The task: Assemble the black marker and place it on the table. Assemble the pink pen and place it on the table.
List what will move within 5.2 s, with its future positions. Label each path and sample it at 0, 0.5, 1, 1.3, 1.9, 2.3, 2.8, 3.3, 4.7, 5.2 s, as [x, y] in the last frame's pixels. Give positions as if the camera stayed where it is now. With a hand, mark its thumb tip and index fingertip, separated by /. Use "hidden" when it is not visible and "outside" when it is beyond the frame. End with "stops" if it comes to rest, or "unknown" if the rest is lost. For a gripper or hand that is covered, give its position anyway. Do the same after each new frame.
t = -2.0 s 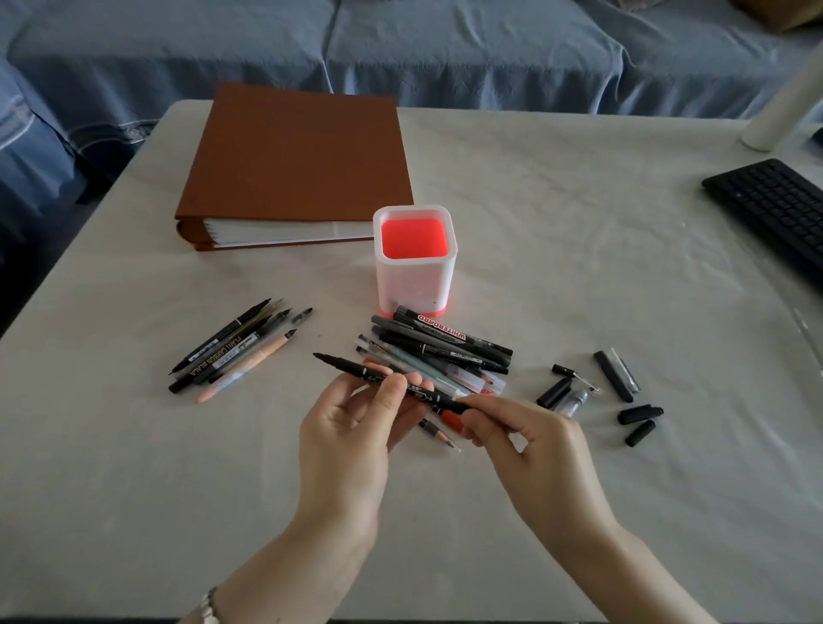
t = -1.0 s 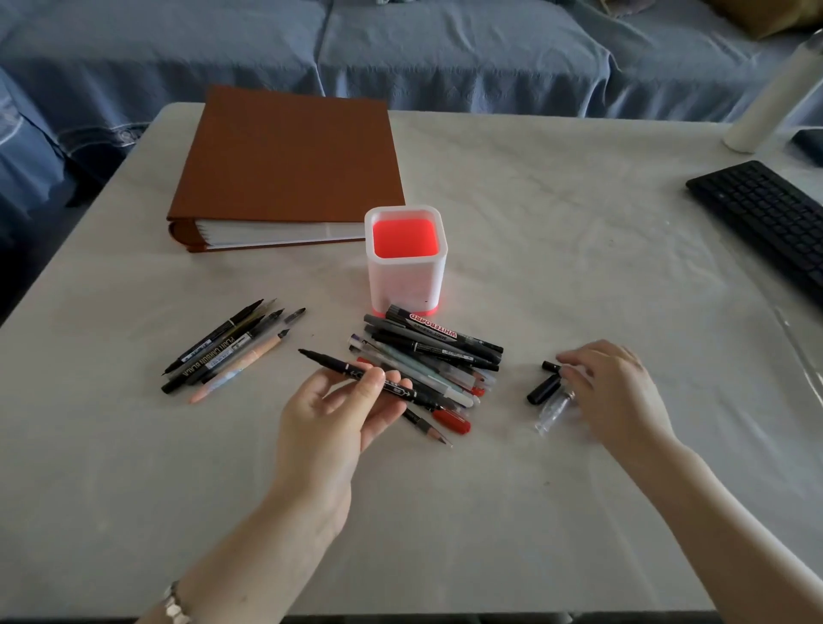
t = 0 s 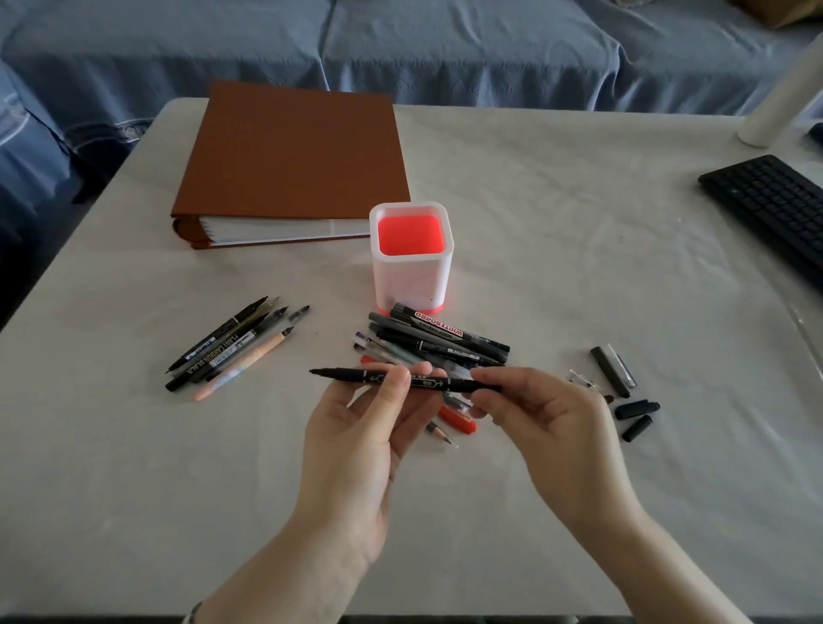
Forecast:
black twin-tip marker: [399, 380] [413, 382] [429, 383] [422, 392] [436, 424] [443, 427] [450, 435] [426, 411] [436, 352] [436, 352]
small black cap: [486, 386] [469, 429] [441, 433] [423, 437] [382, 444] [384, 449] [371, 427] [361, 410] [379, 353] [379, 353]
black marker cap with clip: [637, 409] [637, 409] [635, 409] [608, 365] [522, 398] [520, 403] [489, 426] [481, 415] [487, 358] [487, 358]
pink pen: [243, 364] [243, 364] [243, 364] [243, 364] [243, 364] [243, 364] [243, 364] [243, 364] [393, 404] [400, 418]
clear cap with gray end: [572, 402] [572, 402] [572, 402] [572, 402] [572, 402] [572, 402] [572, 402] [572, 402] [558, 416] [534, 387]
left hand: [407, 366]/[411, 365] [419, 366]/[425, 372] [431, 383]/[442, 389] [426, 397]/[437, 394] [453, 441]/[462, 413] [478, 452]/[470, 434] [459, 446]/[474, 451] [397, 415]/[389, 413] [394, 406]/[392, 412] [408, 426]/[418, 417]
right hand: [471, 394]/[467, 377] [474, 421]/[472, 453] [621, 408]/[611, 397] [604, 370]/[584, 366] [530, 366]/[503, 391] [527, 376]/[501, 400] [498, 402]/[485, 429] [461, 419]/[446, 413] [557, 427]/[543, 406] [515, 372]/[507, 382]

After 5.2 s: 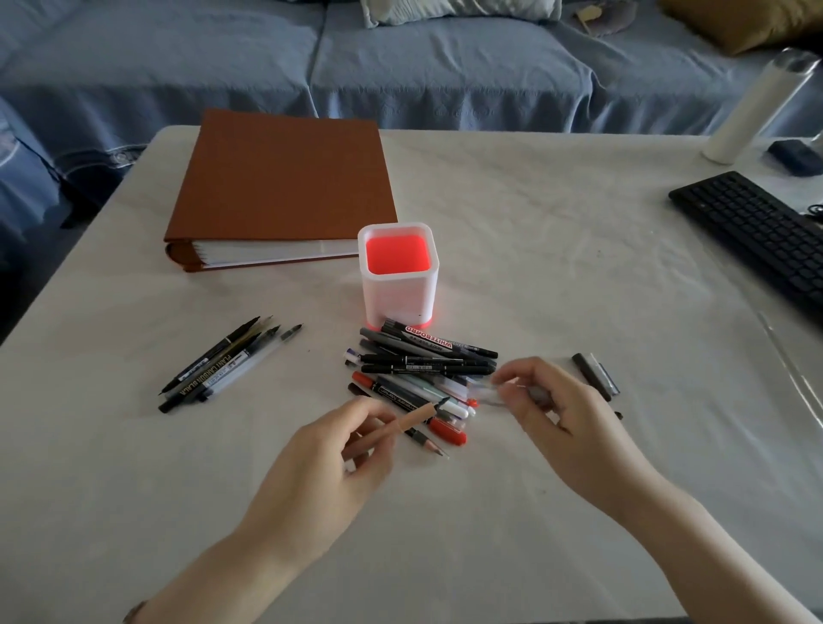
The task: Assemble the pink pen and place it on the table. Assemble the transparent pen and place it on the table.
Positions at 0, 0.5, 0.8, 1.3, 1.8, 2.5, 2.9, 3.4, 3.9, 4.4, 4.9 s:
pink pen: [390, 430] [391, 435] [405, 444] [414, 450] [472, 361] [445, 352] stops
clear cap with gray end: [514, 395] [473, 410] [482, 427] [459, 439] [520, 388] [491, 366] stops
transparent pen: [249, 362] [249, 362] [249, 362] [249, 362] [254, 356] [338, 377] [390, 400] [405, 409] [413, 428] [422, 437] [419, 445]
small transparent cap: [563, 388] [563, 388] [563, 388] [563, 388] hidden hidden [564, 388] [508, 385] [492, 402] [477, 418] [458, 435]
left hand: [399, 438]/[408, 429] [401, 445]/[410, 431] [428, 467]/[427, 433] [414, 462]/[412, 469] [260, 381]/[258, 365] [326, 391]/[330, 381] [384, 402]/[393, 406] [410, 416]/[413, 415] [412, 442]/[428, 436] [417, 452]/[427, 434] [404, 444]/[407, 456]
right hand: [500, 383]/[492, 392] [475, 388]/[465, 401] [451, 426]/[438, 428] [423, 451]/[411, 443] [494, 382]/[490, 381] [516, 380]/[516, 363] [557, 385]/[556, 386] [506, 388]/[498, 382] [502, 395]/[482, 390] [488, 419]/[464, 415] [456, 435]/[436, 424]

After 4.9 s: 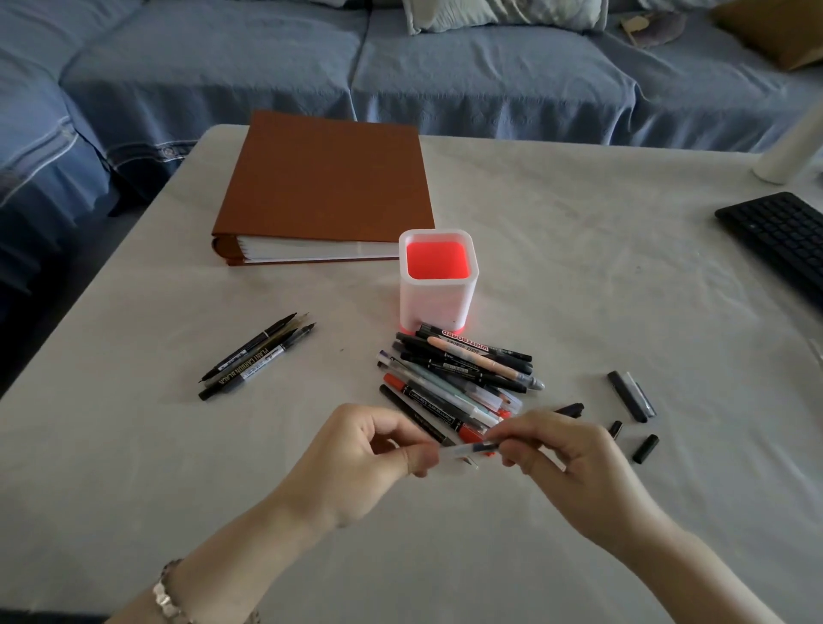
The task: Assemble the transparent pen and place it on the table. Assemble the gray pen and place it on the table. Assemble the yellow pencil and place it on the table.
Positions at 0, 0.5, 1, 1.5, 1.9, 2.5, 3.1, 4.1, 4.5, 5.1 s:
transparent pen: [453, 452] [475, 378] [458, 376] stops
small transparent cap: [499, 445] [514, 402] [516, 399] [519, 395] [521, 393] [521, 393] [521, 393] hidden hidden hidden
gray pen with white label: [266, 359] [263, 352] [261, 345] [281, 363] [368, 391] [423, 418] [431, 420] [423, 427] [419, 430] [470, 373]
long dark gray cap: [626, 396] [626, 396] [626, 396] [626, 396] [626, 396] [626, 396] [618, 392] [512, 410] [470, 425] [503, 389]
long clear cap: [640, 394] [640, 394] [640, 394] [640, 394] [639, 393] [637, 392] [662, 370] [537, 368] [500, 377] [529, 360]
black marker with gold lettering: [247, 363] [247, 363] [247, 363] [266, 359] [250, 365] stops
left hand: [440, 449]/[444, 462] [280, 373]/[277, 354] [266, 390]/[255, 363] [266, 386]/[267, 376] [369, 405]/[365, 395] [415, 426]/[414, 429] [427, 426]/[426, 427] [433, 446]/[437, 431] [423, 440]/[435, 439] [309, 348]/[306, 341]
right hand: [494, 445]/[474, 433] [516, 407]/[506, 401] [488, 390]/[487, 367] [513, 412]/[505, 400] [593, 406]/[587, 390] [643, 399]/[634, 386] [606, 389]/[617, 391] [500, 425]/[480, 402] [468, 430]/[446, 413] [497, 395]/[492, 387]

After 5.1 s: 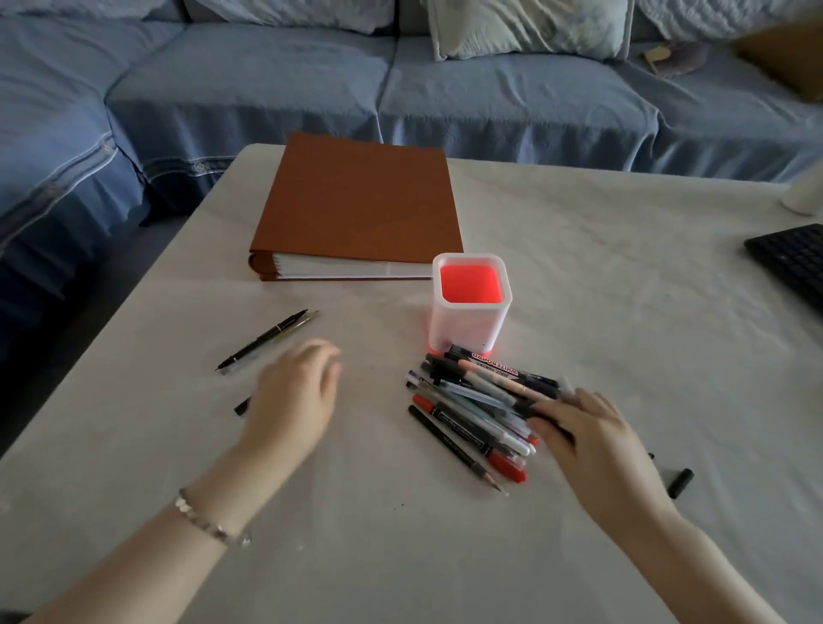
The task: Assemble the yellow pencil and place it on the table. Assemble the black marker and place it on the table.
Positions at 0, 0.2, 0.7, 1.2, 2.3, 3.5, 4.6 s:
gray pen with white label: [509, 400] [513, 387] [503, 392] [505, 422] stops
long dark gray cap: [541, 418] [544, 402] [528, 409] [526, 439] stops
thin yellow pencil: [273, 341] [273, 341] [316, 371] [348, 374] [474, 407] [481, 472] [493, 433]
long clear cap: [566, 389] [564, 370] [544, 374] [543, 383] [568, 391] [519, 472] [536, 462]
black marker with gold lettering: [264, 391] [264, 391] [264, 391] [264, 391] [264, 391] [264, 391] [440, 432]
black twin-tip marker: [262, 338] [262, 338] [295, 366] [324, 390] stops
left hand: [344, 367]/[339, 359] [273, 352]/[266, 335] [301, 383]/[294, 382] [340, 387]/[334, 389] [449, 437]/[463, 422] [473, 468]/[475, 493] [436, 429]/[436, 413]
right hand: [530, 422]/[524, 414] [534, 398]/[530, 391] [511, 409]/[509, 386] [537, 390]/[512, 357] [568, 401]/[551, 394] [499, 470]/[490, 466] [668, 472]/[668, 452]

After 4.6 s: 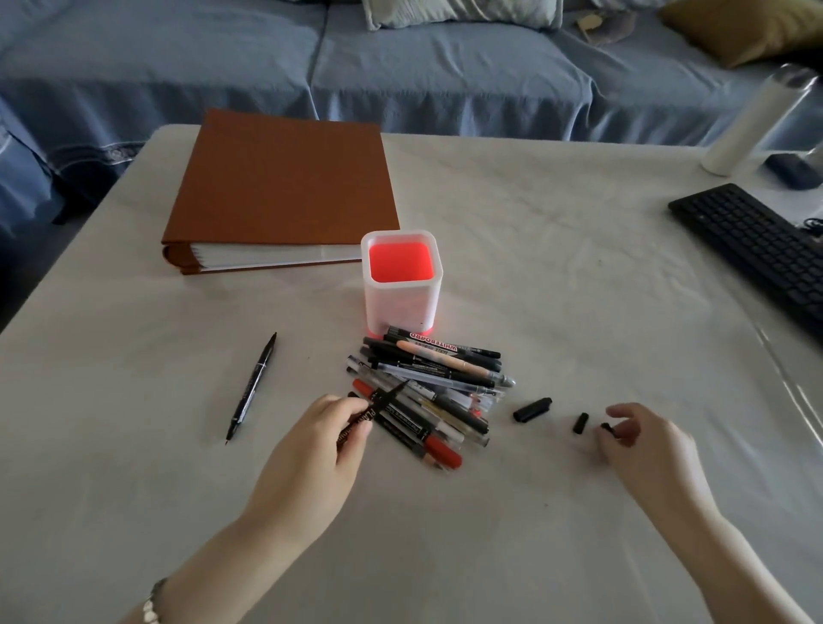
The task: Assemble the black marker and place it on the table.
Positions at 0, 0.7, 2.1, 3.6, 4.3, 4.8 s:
black marker with gold lettering: [364, 417] [381, 443] [391, 502] [394, 415] stops
plain black cap: [611, 430] [474, 380] [450, 492] [449, 442] stops
black twin-tip marker: [252, 387] [252, 387] [252, 387] [356, 416] [403, 434] [413, 440]
black marker cap with clip: [532, 409] [532, 409] [532, 409] [536, 395] [482, 408] [465, 426]
left hand: [370, 413]/[371, 397] [396, 446]/[420, 428] [402, 485]/[407, 489] [349, 429]/[366, 420] [383, 448]/[400, 423] [419, 449]/[437, 437]
right hand: [600, 429]/[600, 410] [486, 373]/[492, 358] [434, 493]/[417, 483] [522, 410]/[521, 400] [467, 411]/[451, 395] [451, 427]/[431, 409]

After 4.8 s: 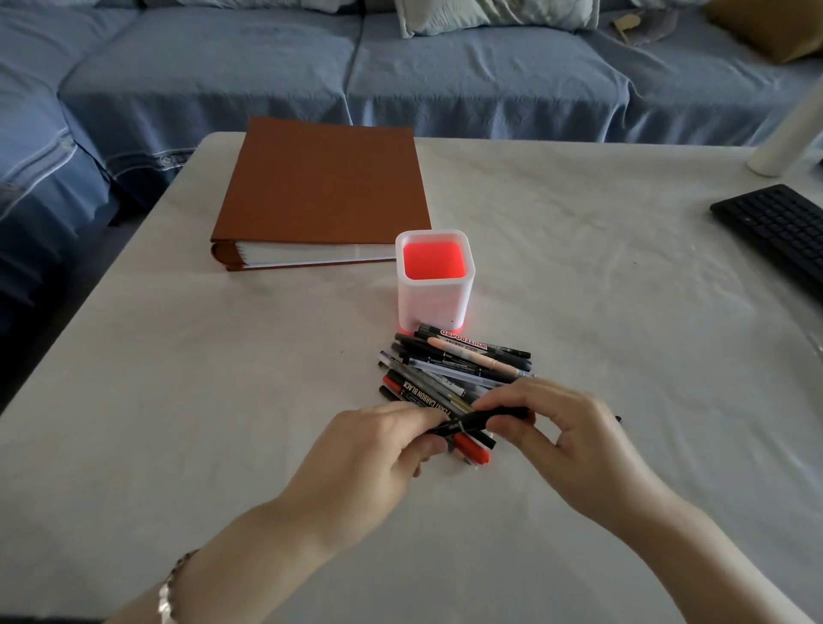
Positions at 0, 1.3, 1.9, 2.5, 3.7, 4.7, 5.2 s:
small black cap: [617, 418] [520, 393] [486, 380] [493, 385] [495, 455] hidden hidden
black twin-tip marker: [447, 427] [366, 335] [375, 364] [400, 373] [441, 455] [363, 408] [385, 410]
black marker cap with clip: [499, 416] [314, 329] [314, 352] [331, 361] [389, 462] [328, 439] [356, 443]
left hand: [452, 438]/[469, 427] [359, 331]/[351, 328] [356, 352]/[350, 355] [383, 377]/[378, 371] [439, 466]/[444, 441] [362, 419]/[361, 428] [378, 425]/[388, 427]
right hand: [484, 418]/[465, 399] [496, 393]/[487, 385] [468, 387]/[467, 368] [470, 393]/[465, 373] [485, 450]/[476, 452] [444, 438]/[448, 411] [505, 374]/[502, 368]

